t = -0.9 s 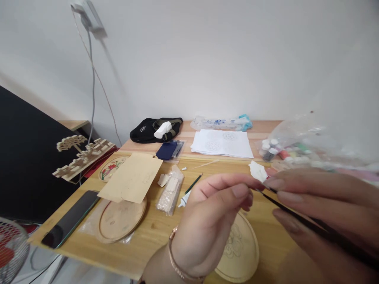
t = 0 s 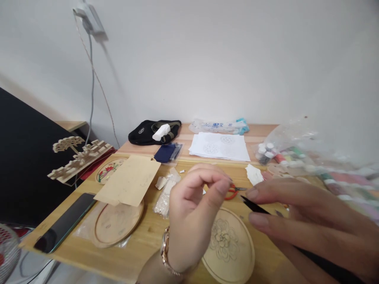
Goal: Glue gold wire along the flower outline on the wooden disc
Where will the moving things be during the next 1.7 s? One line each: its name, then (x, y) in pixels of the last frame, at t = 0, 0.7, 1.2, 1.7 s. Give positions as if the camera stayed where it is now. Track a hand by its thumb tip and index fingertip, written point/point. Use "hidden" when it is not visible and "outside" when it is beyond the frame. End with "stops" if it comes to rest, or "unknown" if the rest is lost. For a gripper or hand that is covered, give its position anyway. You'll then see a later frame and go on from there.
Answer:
black tweezers: (308, 251) (357, 273) hidden (377, 277)
left hand: (228, 179)/(232, 188) (93, 256)/(111, 250) unknown
right hand: (272, 226)/(247, 222) (314, 245)/(286, 231) unknown

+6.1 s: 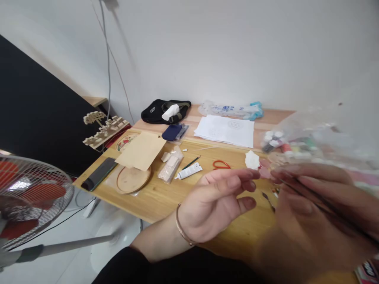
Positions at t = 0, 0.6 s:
black tweezers: (329, 207) (328, 231)
left hand: (242, 179)/(248, 175) (254, 185)/(256, 188)
right hand: (280, 183)/(298, 176) (268, 207)/(277, 200)

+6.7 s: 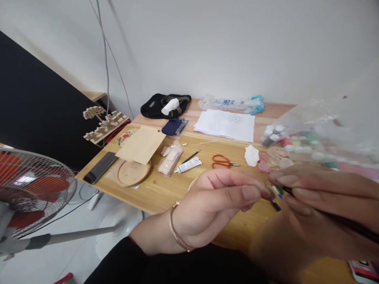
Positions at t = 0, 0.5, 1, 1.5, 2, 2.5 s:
black tweezers: (332, 216) (324, 223) (324, 223) (325, 222) (326, 216) (325, 225)
left hand: (271, 190)/(266, 194) (266, 187)/(260, 186) (267, 186)/(261, 186) (269, 187)/(261, 187) (269, 192)/(265, 193) (267, 186)/(260, 189)
right hand: (287, 202)/(271, 188) (287, 216)/(282, 203) unknown

